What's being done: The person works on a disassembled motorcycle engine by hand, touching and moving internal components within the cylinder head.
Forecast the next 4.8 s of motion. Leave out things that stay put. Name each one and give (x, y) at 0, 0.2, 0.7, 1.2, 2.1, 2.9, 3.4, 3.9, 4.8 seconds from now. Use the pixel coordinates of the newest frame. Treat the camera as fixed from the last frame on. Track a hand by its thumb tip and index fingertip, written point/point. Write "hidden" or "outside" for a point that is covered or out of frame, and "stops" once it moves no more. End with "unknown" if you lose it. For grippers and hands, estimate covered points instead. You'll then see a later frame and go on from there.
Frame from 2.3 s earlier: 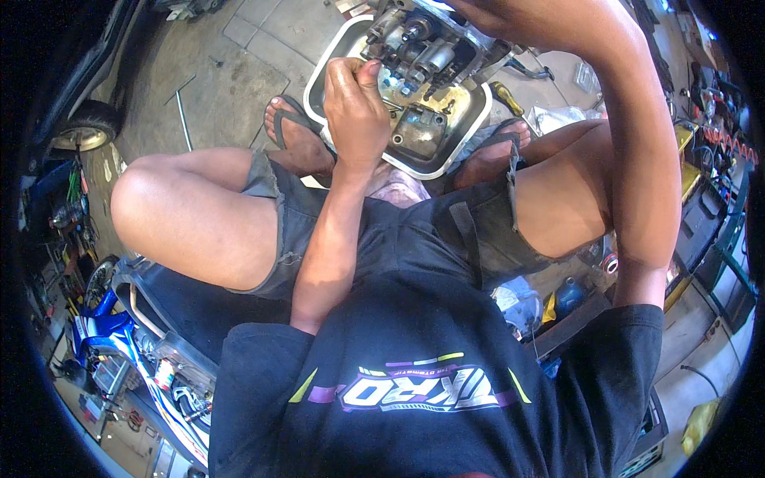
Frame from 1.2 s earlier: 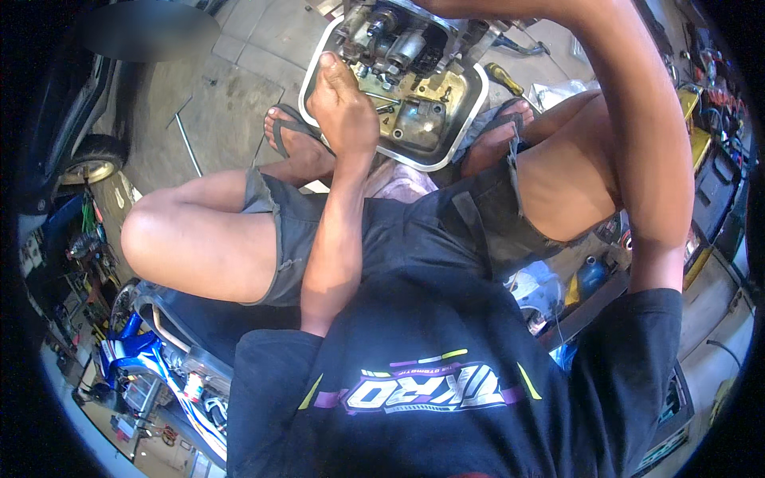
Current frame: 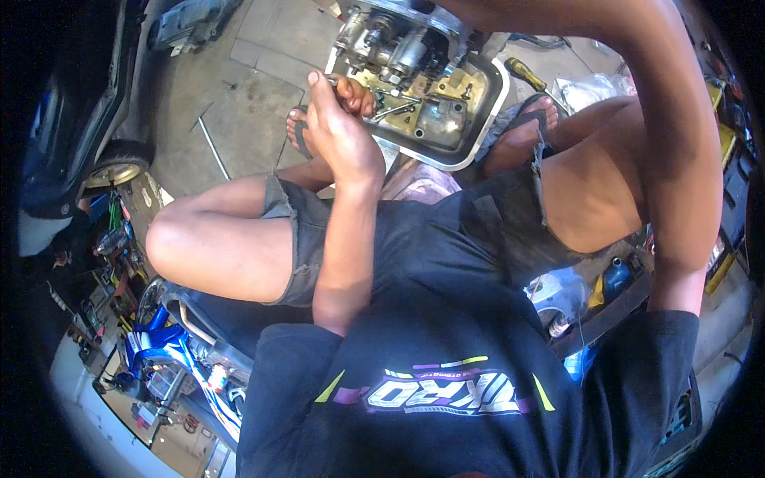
silver cap nut: (332, 80) (329, 87) (335, 66) (339, 75) (341, 83) (338, 80) (339, 81) (337, 76) (335, 60)
left hand: (315, 72)/(346, 90) (308, 93)/(340, 76) (332, 73)/(331, 60) (331, 91)/(318, 80) (346, 100)/(329, 82) (339, 100)/(320, 91) (357, 99)/(328, 93) (347, 95)/(322, 88) (359, 92)/(331, 84)
right hand: outside outside (496, 33)/outside (501, 60)/(440, 5) (499, 81)/(437, 6) (502, 77)/(433, 5) (497, 76)/(437, 5) (504, 77)/(443, 7) (517, 75)/(456, 15)

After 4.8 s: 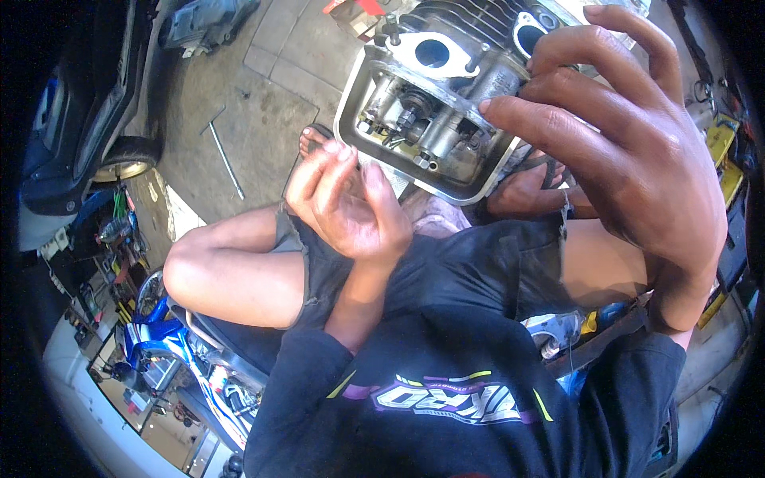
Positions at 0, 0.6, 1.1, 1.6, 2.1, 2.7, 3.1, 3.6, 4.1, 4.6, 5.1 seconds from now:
left hand: (386, 156)/(359, 149) (429, 160)/(412, 152) (433, 165)/(411, 151) (419, 163)/(415, 160) (424, 165)/(408, 156) (428, 153)/(410, 153) (421, 150)/(406, 142) (372, 114)/(376, 104) (415, 85)/(417, 75) (424, 108)/(421, 96) (397, 134)/(387, 123)
right hand: (547, 172)/(502, 110) (560, 163)/(515, 101) (566, 157)/(521, 100) (572, 155)/(527, 100) (572, 150)/(527, 99) (593, 141)/(547, 90) (594, 143)/(545, 103) (588, 120)/(530, 85) (567, 108)/(525, 83) (555, 108)/(518, 81) (574, 123)/(524, 91)

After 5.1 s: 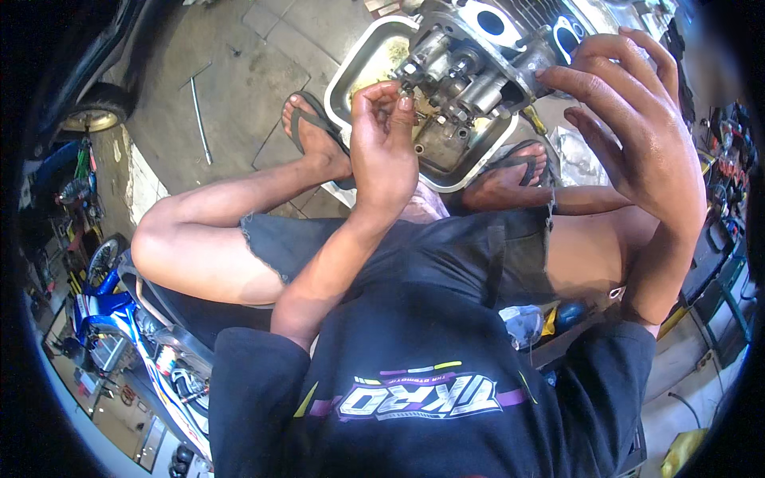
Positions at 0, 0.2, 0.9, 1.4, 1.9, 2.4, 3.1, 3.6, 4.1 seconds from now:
brass cap nut: (404, 93) (393, 94) (394, 93) (387, 102) (394, 101) (388, 90) (399, 100) (411, 97) hidden
left hand: (408, 102)/(398, 91) (396, 102)/(385, 89) (399, 100)/(388, 90) (386, 102)/(375, 91) (392, 102)/(379, 85) (387, 97)/(372, 89) (391, 102)/(381, 94) (433, 119)/(424, 117) (445, 118)/(429, 119)
right hand: (587, 112)/(556, 76) (580, 114)/(546, 77) (588, 121)/(556, 89) (589, 126)/(560, 92) (583, 136)/(559, 91) (578, 120)/(559, 91) (580, 125)/(560, 89) (583, 127)/(561, 92) (583, 137)/(558, 91)

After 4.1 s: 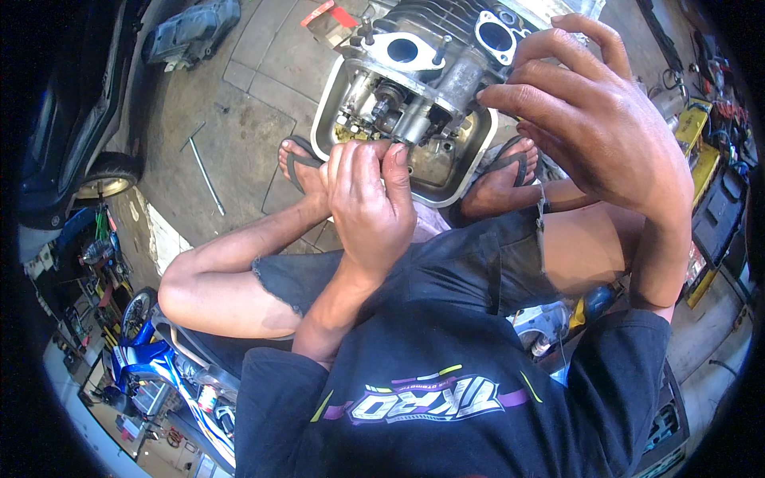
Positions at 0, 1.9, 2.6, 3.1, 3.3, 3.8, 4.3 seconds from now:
long steel bolt: hidden hidden hidden hidden (407, 160) (441, 165) (463, 176)
long steel bolt: hidden hidden hidden hidden (403, 162) (432, 167) (453, 171)
left hand: (399, 147)/(387, 151) (375, 154)/(362, 148) (385, 144)/(386, 136) (383, 145)/(387, 137) (405, 157)/(408, 161) (443, 161)/(445, 165) (461, 171)/(463, 176)
right hand: (537, 133)/(492, 94) (554, 115)/(539, 87) (558, 127)/(526, 94) (542, 188)/(514, 156) (494, 201)/(489, 176) (445, 197)/(454, 179) (469, 218)/(473, 205)

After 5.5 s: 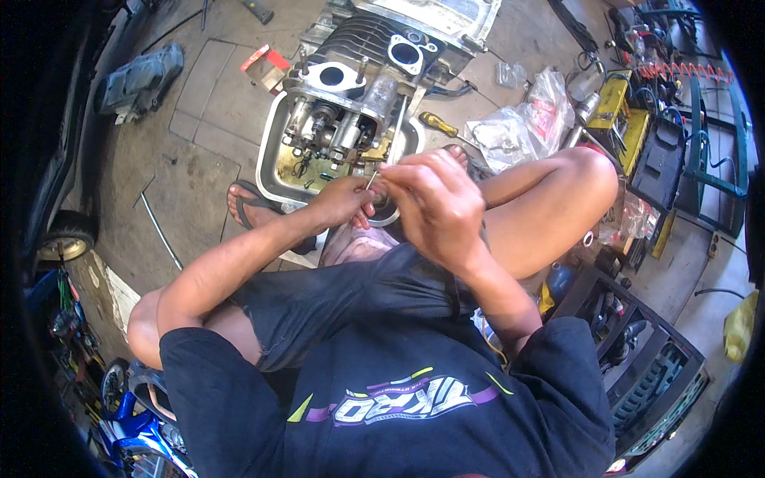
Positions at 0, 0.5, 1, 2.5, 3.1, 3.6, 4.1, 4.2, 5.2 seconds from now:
long steel bolt: (373, 178) (404, 109) hidden hidden hidden hidden hidden hidden hidden
long steel bolt: hidden (375, 186) (383, 179) (380, 146) hidden hidden hidden hidden hidden
grey rag: (481, 166) (481, 166) (481, 166) (481, 166) (481, 166) (481, 166) (481, 166) (493, 174) (505, 169)
left hand: (373, 191)/(377, 194) (375, 195)/(378, 199) (389, 178)/(398, 179) (374, 203)/(375, 190) (372, 207)/(375, 196) (352, 213)/(352, 206) (362, 220)/(366, 215) (368, 215)/(373, 210) (490, 163)/(509, 144)
right hand: (396, 178)/(396, 166) (407, 116)/(425, 115) (399, 190)/(406, 181) (372, 179)/(390, 166) (389, 137)/(441, 105) (552, 155)/(586, 144) (487, 195)/(507, 184) (476, 191)/(498, 183) (514, 198)/(522, 201)

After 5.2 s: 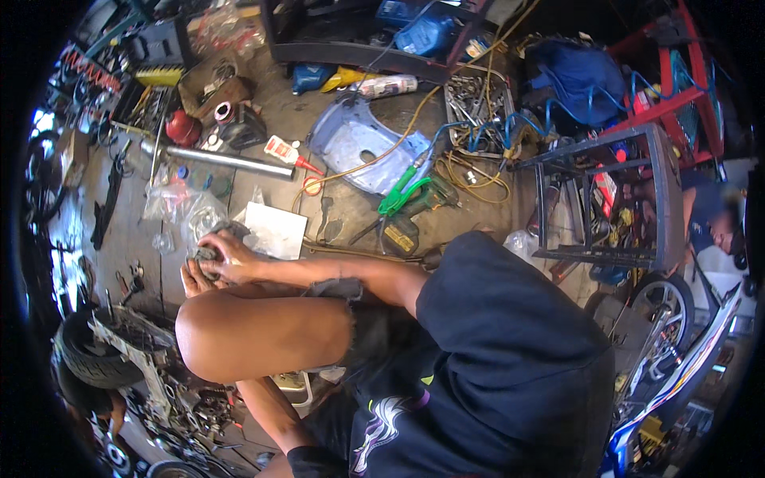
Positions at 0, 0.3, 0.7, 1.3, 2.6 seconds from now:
grey rag: (213, 249) (233, 233) (253, 228) stops
left hand: (215, 264)/(197, 255) (239, 250)/(220, 229) (240, 252)/(241, 236) (257, 286)/(247, 272) (266, 318)/(258, 308)
right hand: (212, 256)/(213, 242) (241, 240)/(245, 231) (481, 197)/(477, 197) (458, 192)/(458, 191) (478, 115)/(477, 106)

